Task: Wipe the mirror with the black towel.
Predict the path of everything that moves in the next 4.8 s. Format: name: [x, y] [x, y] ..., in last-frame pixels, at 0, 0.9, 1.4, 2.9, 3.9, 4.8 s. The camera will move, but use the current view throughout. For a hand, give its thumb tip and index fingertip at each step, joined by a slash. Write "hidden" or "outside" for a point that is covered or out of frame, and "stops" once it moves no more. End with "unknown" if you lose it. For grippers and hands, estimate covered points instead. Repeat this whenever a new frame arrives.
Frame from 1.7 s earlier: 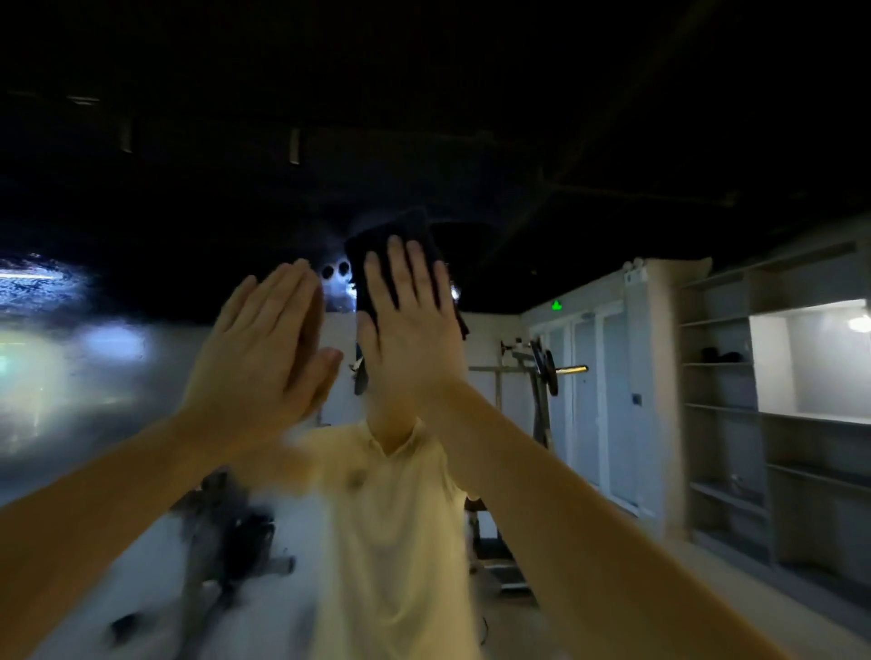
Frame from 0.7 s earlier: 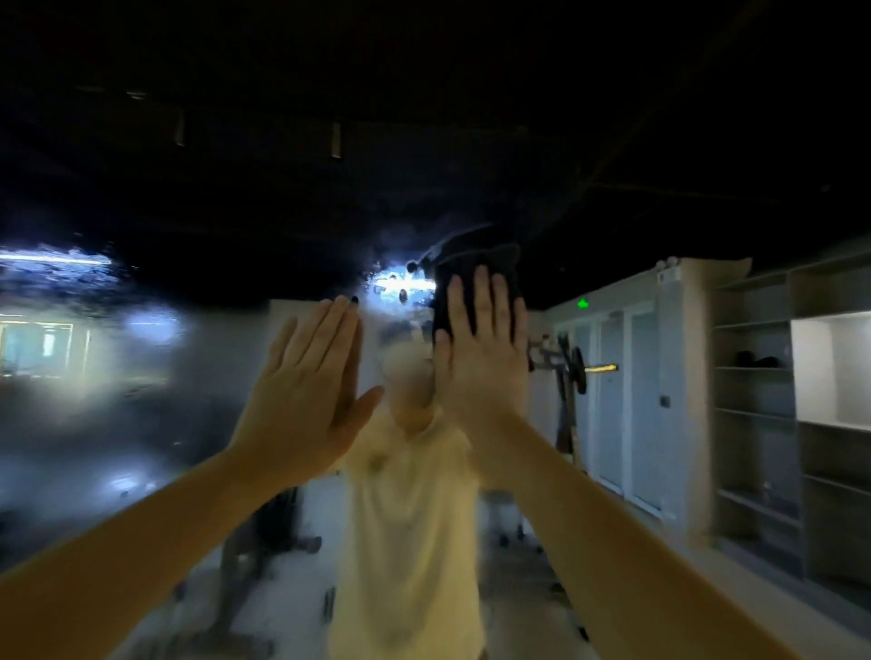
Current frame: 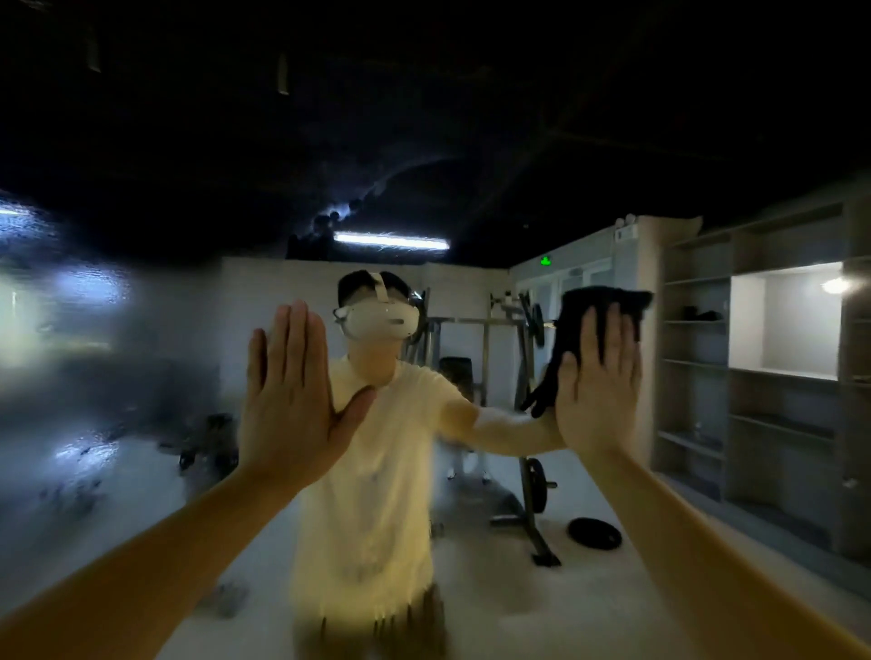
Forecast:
black towel: [596, 337] [402, 405] [594, 434] [489, 537] [558, 589] outside
left hand: [365, 386]/[307, 315] [323, 472]/[283, 400] [365, 490]/[287, 404] [325, 609]/[268, 509] outside/[260, 576] outside/[245, 653]
right hand: [573, 352]/[594, 312] [397, 447]/[382, 398] [566, 448]/[599, 414] [466, 574]/[484, 518] [545, 638]/[557, 574] outside

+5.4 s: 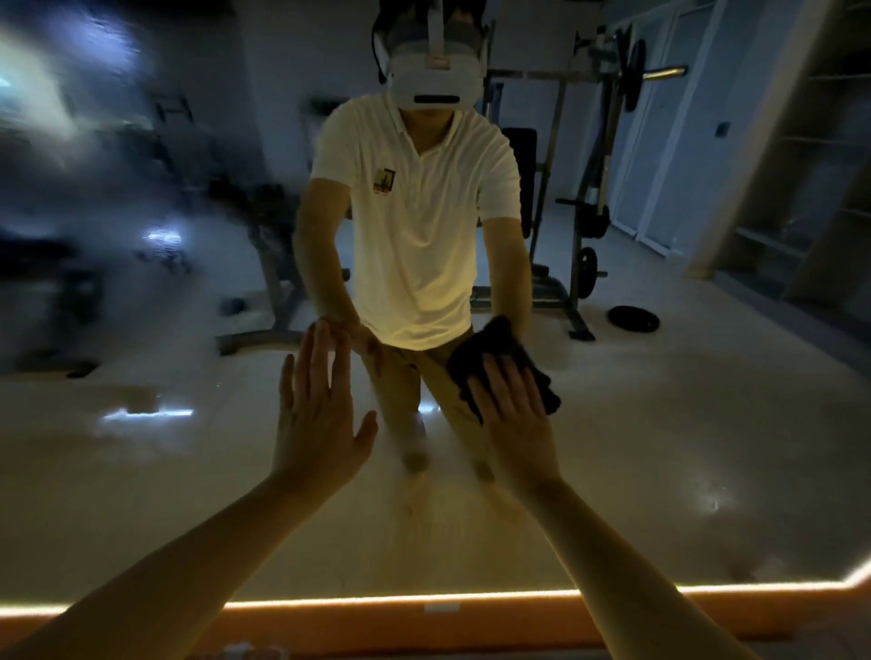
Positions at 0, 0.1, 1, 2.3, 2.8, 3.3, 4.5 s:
black towel: [498, 370] [448, 361] outside outside outside outside outside
left hand: [374, 410]/[336, 334] [355, 401]/[322, 324] [270, 140]/[217, 2] [253, 72]/outside outside outside outside
right hand: [489, 406]/[478, 363] [447, 400]/[421, 363] [387, 83]/outside outside outside outside outside

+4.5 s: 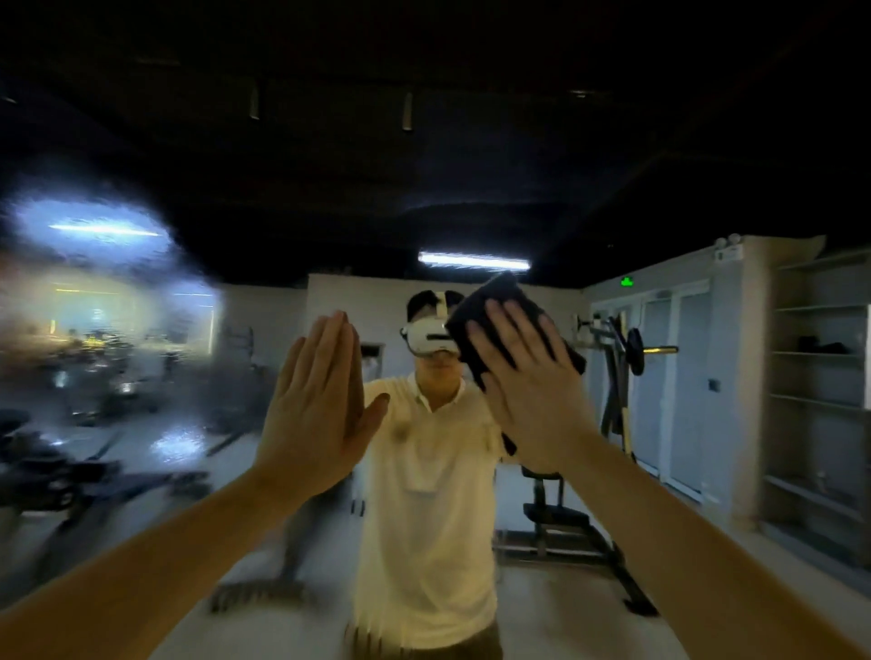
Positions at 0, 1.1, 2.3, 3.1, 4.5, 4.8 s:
black towel: [509, 333] [354, 427] [335, 491] [586, 542] [499, 629] [332, 620]
left hand: [382, 391]/[341, 325] [303, 473]/[277, 397] [300, 548]/[281, 460] [405, 589]/[326, 498] outside/[285, 574] outside/[197, 624]
right hand: [489, 369]/[481, 317] [346, 465]/[325, 415] [325, 542]/[303, 487] [554, 576]/[569, 518] outside/[476, 610] outside/[303, 616]

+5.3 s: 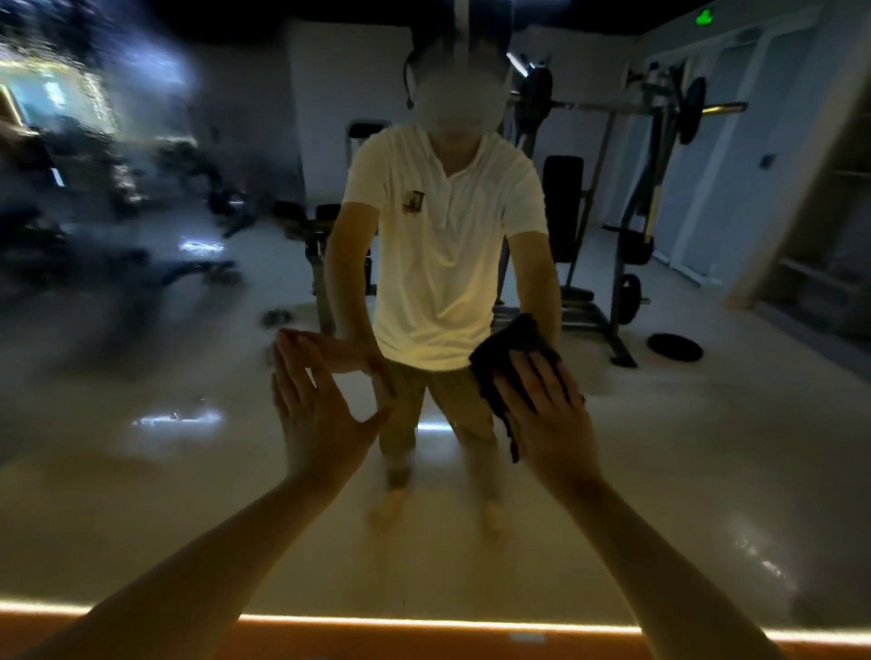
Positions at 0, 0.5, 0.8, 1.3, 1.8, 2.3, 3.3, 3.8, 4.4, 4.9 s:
black towel: [520, 367] [498, 400] [353, 387] [508, 402] [336, 376] [303, 192] outside outside outside outside
left hand: [396, 405]/[296, 339] [350, 424]/[295, 346] [291, 437]/[246, 356] [325, 438]/[263, 356] [259, 432]/[227, 344] [212, 274]/[149, 171] [215, 124]/outside [198, 128]/outside outside outside
right hand: [509, 399]/[506, 362] [480, 435]/[479, 395] [350, 420]/[325, 389] [490, 433]/[499, 395] [330, 407]/[315, 369] [314, 248]/[281, 187] [398, 41]/outside outside outside outside

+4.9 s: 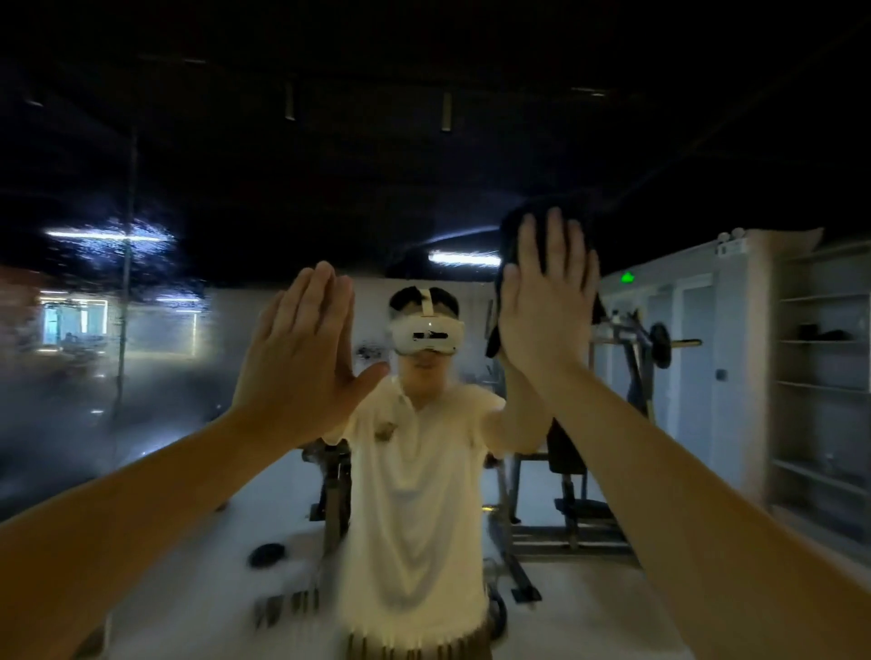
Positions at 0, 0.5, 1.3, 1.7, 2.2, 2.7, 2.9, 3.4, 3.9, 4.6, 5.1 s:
black towel: [547, 265] [398, 316] [462, 337] [384, 418] [645, 417] [394, 452] [325, 499] [623, 511] [480, 553] [474, 625] outside
left hand: [383, 359]/[333, 276] [335, 392]/[293, 324] [352, 417]/[303, 339] [327, 484]/[290, 411] [373, 488]/[306, 420] [274, 547]/[234, 460] [276, 576]/[246, 488] [380, 576]/[296, 509] [302, 633]/[252, 541] outside/[250, 606] outside/[239, 617]
right hand: [519, 262]/[537, 215] [396, 359]/[371, 310] [435, 366]/[449, 312] [376, 455]/[358, 405] [617, 433]/[644, 390] [368, 477]/[375, 420] [314, 547]/[294, 492] [598, 537]/[617, 484] [449, 587]/[469, 527] outside/[453, 616] outside/[464, 646]

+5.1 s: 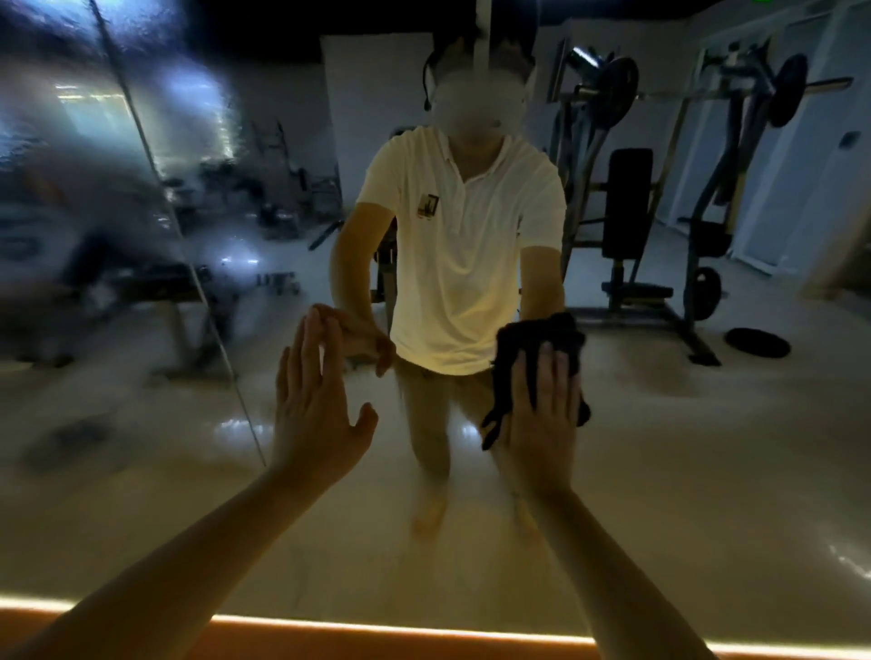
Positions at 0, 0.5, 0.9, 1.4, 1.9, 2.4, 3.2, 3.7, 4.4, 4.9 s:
black towel: [539, 365] [402, 405] [588, 421] [406, 416] [396, 197] [348, 139] outside outside outside outside
left hand: [370, 403]/[323, 319] [350, 447]/[311, 372] [395, 441]/[321, 378] [339, 450]/[309, 374] [293, 317]/[231, 210] [259, 57]/outside [288, 97]/outside [166, 39]/outside outside [35, 16]/outside
right hand: [510, 396]/[531, 348] [401, 433]/[380, 410] [567, 451]/[588, 413] [396, 447]/[389, 409] [393, 249]/[386, 177] [354, 201]/[307, 122] [457, 11]/outside outside outside [120, 52]/outside

